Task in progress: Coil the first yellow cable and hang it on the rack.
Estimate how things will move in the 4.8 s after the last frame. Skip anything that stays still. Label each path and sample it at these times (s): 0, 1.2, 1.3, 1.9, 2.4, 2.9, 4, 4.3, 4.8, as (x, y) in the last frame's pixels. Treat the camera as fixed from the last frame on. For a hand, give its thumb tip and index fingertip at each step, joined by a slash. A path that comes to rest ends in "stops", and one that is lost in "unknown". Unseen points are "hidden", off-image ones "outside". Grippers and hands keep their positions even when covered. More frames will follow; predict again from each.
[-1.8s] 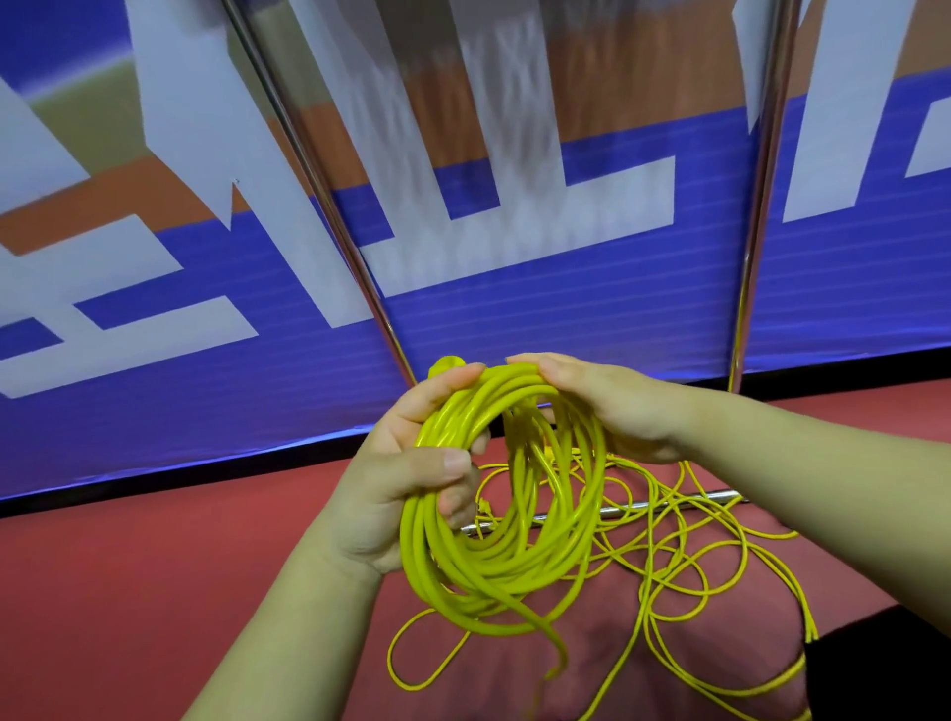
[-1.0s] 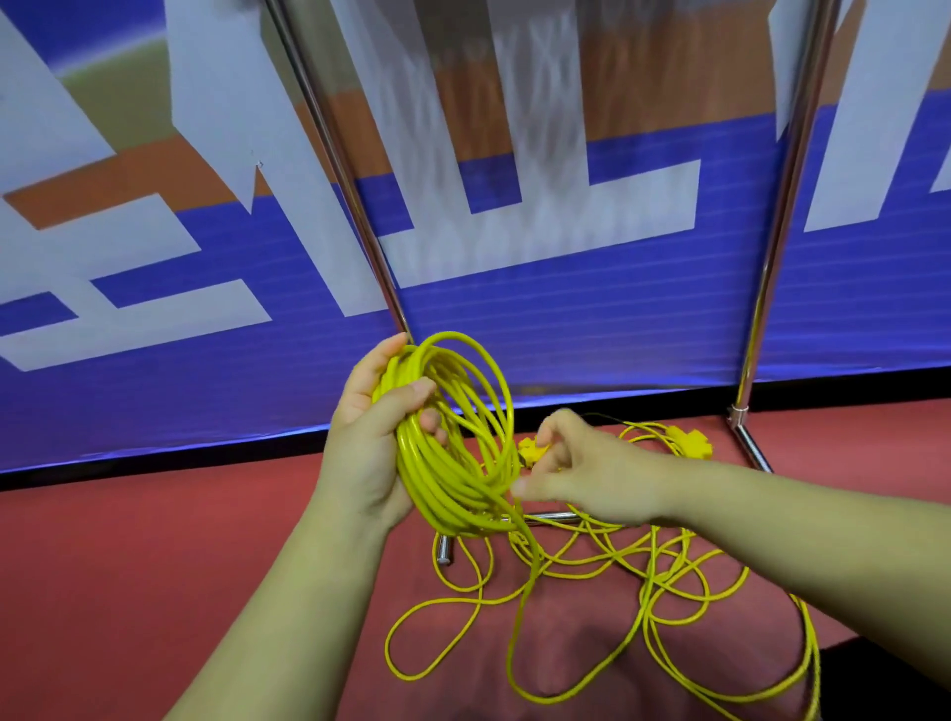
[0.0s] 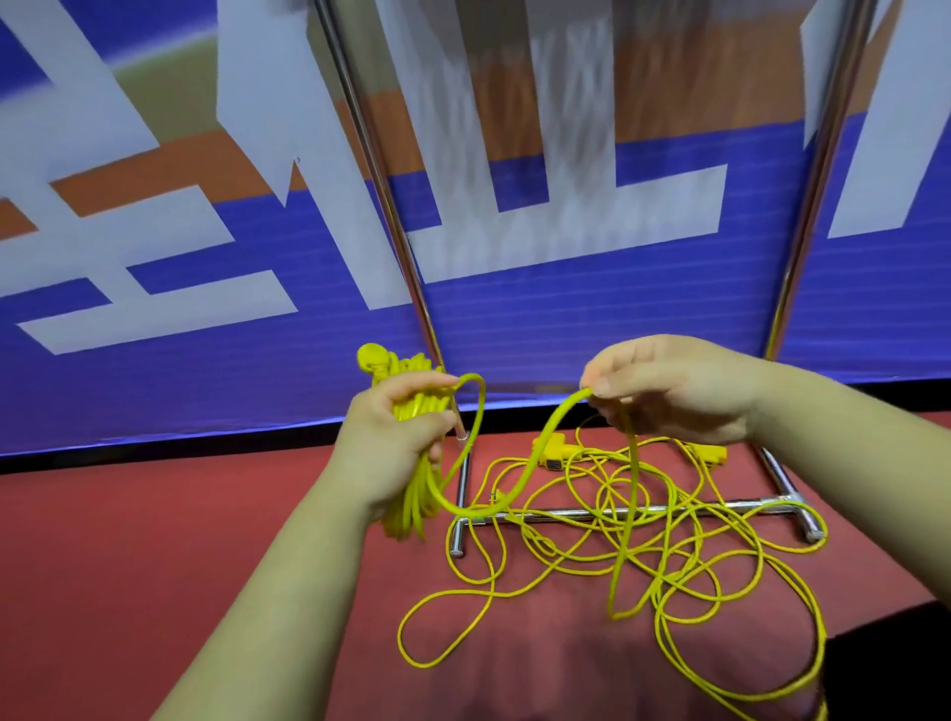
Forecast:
yellow extension cable with plug and socket: (423, 453) (457, 447) (453, 450) (443, 487) (456, 439) (519, 460) (526, 445) (483, 428) (428, 437)
left hand: (452, 416)/(458, 383) (454, 357)/(461, 362) (446, 363)/(454, 366) (453, 440)/(439, 400) (437, 387)/(414, 351) (523, 406)/(508, 357) (507, 388)/(500, 366) (444, 368)/(431, 350) (405, 376)/(377, 346)
right hand: (593, 403)/(586, 398) (622, 425)/(614, 419) (615, 416)/(608, 414) (634, 351)/(602, 359) (657, 409)/(654, 419) (614, 363)/(601, 372) (572, 462)/(561, 426) (566, 489)/(567, 458) (532, 485)/(544, 466)

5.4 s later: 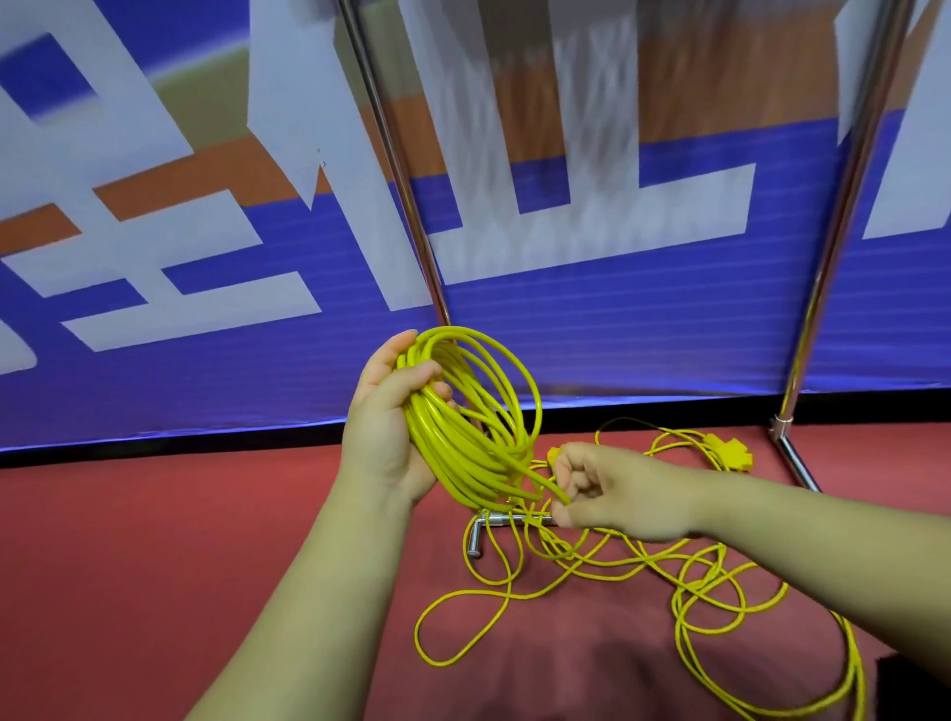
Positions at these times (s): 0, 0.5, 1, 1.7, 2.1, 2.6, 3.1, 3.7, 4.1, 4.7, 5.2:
yellow extension cable with plug and socket: (470, 428) (462, 451) (524, 490) (522, 453) (487, 457) (473, 544) (447, 506) (490, 523) (531, 503) (558, 494) (509, 449)
left hand: (441, 370)/(421, 331) (474, 422)/(466, 394) (564, 447)/(565, 404) (548, 399)/(554, 397) (501, 396)/(498, 392) (504, 471)/(503, 466) (448, 433)/(435, 412) (516, 466)/(516, 439) (565, 459)/(567, 430) (589, 441)/(596, 432) (504, 382)/(508, 367)
right hand: (551, 517)/(560, 494) (595, 434)/(603, 419) (587, 410)/(596, 394) (635, 461)/(645, 434) (625, 520)/(632, 500) (668, 534)/(664, 514) (622, 461)/(632, 457) (620, 472)/(610, 447) (582, 390)/(586, 372) (603, 373)/(616, 362) (583, 494)/(587, 418)

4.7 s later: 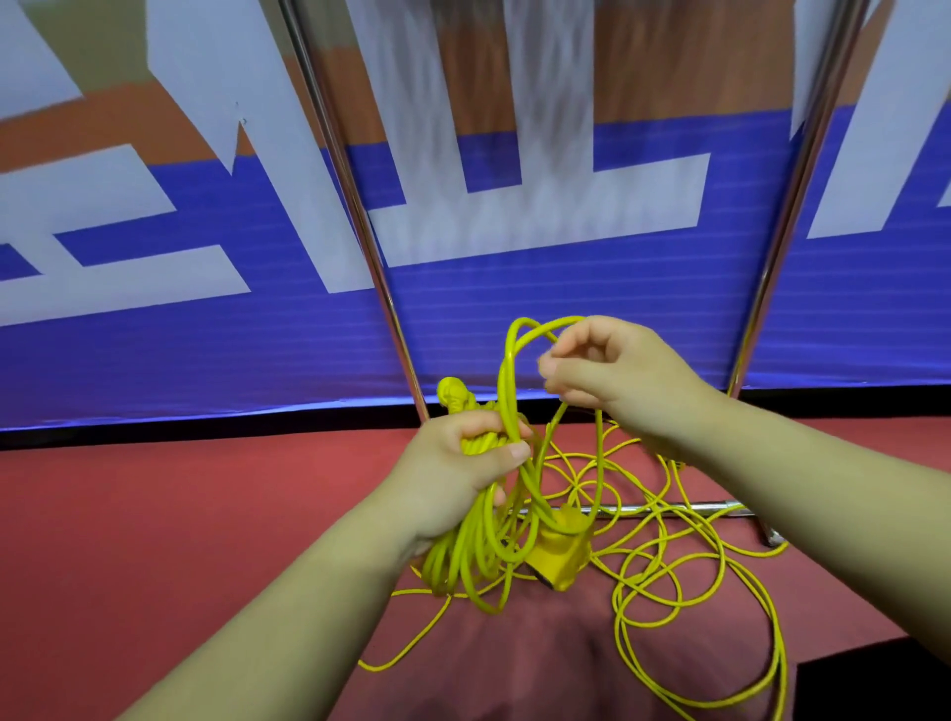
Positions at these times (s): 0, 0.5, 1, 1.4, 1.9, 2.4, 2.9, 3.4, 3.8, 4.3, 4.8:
yellow extension cable with plug and socket: (487, 505) (433, 457) (411, 445) (410, 452) (409, 465) (401, 453) (402, 457) (410, 449) (400, 458) (417, 480) (418, 509)
left hand: (524, 446)/(532, 436) (423, 382)/(431, 365) (388, 370)/(390, 353) (379, 376)/(391, 357) (385, 386)/(398, 368) (371, 374)/(383, 359) (393, 376)/(397, 366) (394, 375)/(401, 359) (388, 376)/(396, 365) (431, 407)/(442, 392) (443, 432)/(450, 402)
right hand: (541, 372)/(555, 360) (515, 504)/(523, 421) (505, 411)/(552, 375) (506, 428)/(514, 398) (533, 411)/(525, 360) (553, 387)/(549, 347) (511, 456)/(505, 372) (487, 541)/(476, 466) (478, 513)/(479, 460) (473, 454)/(468, 449) (533, 379)/(520, 384)

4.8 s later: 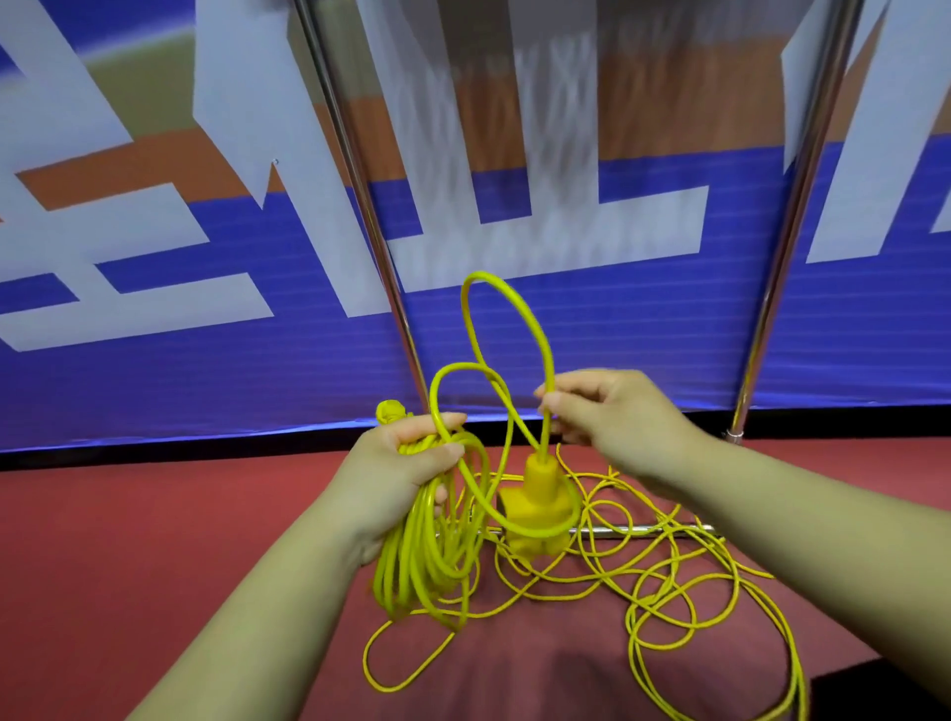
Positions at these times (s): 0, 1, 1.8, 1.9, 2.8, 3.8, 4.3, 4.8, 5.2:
yellow extension cable with plug and socket: (438, 520) (481, 531) (464, 533) (470, 540) (415, 533) (411, 450) (407, 444) (373, 495) (413, 522)
left hand: (462, 447)/(468, 419) (504, 432)/(505, 416) (490, 438)/(490, 437) (495, 440)/(496, 439) (427, 446)/(417, 444) (386, 384)/(380, 351) (348, 381)/(344, 350) (375, 445)/(366, 418) (411, 455)/(409, 433)
right hand: (546, 397)/(534, 401) (561, 359)/(557, 369) (578, 340)/(583, 347) (594, 335)/(599, 342) (636, 389)/(625, 407) (568, 515)/(576, 492) (487, 571)/(497, 566) (549, 450)/(561, 466) (562, 403)/(537, 417)

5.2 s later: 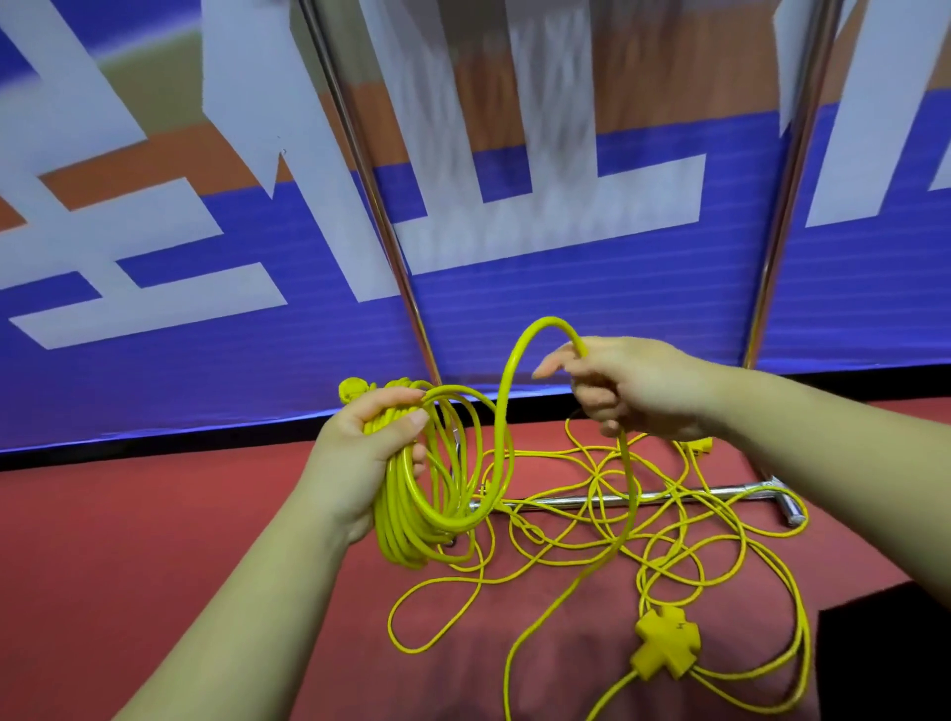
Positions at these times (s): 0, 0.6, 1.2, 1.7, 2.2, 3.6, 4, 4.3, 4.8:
yellow extension cable with plug and socket: (431, 476) (438, 479) (492, 494) (478, 466) (423, 463) (550, 467) (542, 478) (501, 453) (407, 430)
left hand: (426, 416)/(424, 396) (442, 426)/(439, 407) (511, 431)/(508, 393) (464, 385)/(475, 377) (396, 390)/(392, 365) (537, 404)/(530, 370) (555, 437)/(542, 377) (480, 401)/(473, 359) (367, 375)/(349, 346)
right hand: (565, 363)/(542, 377) (581, 429)/(622, 448) (558, 357)/(557, 384) (560, 387)/(532, 408) (556, 444)/(538, 423) (563, 364)/(556, 358) (551, 370)/(543, 368) (538, 387)/(534, 357) (490, 551)/(515, 515)

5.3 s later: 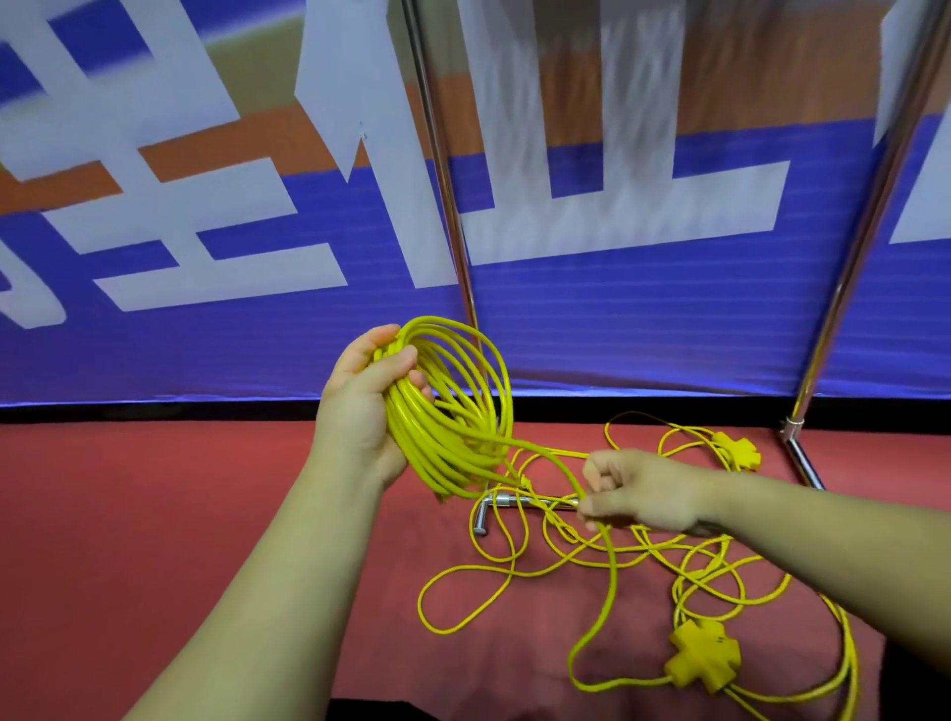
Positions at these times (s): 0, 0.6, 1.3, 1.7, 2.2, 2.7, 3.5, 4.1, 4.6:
yellow extension cable with plug and socket: (449, 409) (546, 449) (633, 467) (574, 425) (495, 402) (437, 427) (532, 440) (603, 439) (620, 439)
left hand: (418, 354)/(402, 330) (575, 424)/(582, 408) (668, 433)/(661, 421) (580, 360)/(576, 353) (473, 329)/(481, 317) (403, 351)/(398, 331) (535, 382)/(527, 353) (650, 410)/(610, 350) (636, 426)/(630, 365)
right hand: (582, 511)/(599, 492) (646, 364)/(647, 361) (650, 363)/(661, 351) (652, 466)/(663, 429) (565, 517)/(578, 482) (557, 493)/(576, 478) (623, 373)/(618, 359) (628, 363)/(631, 352) (657, 346)/(663, 333)

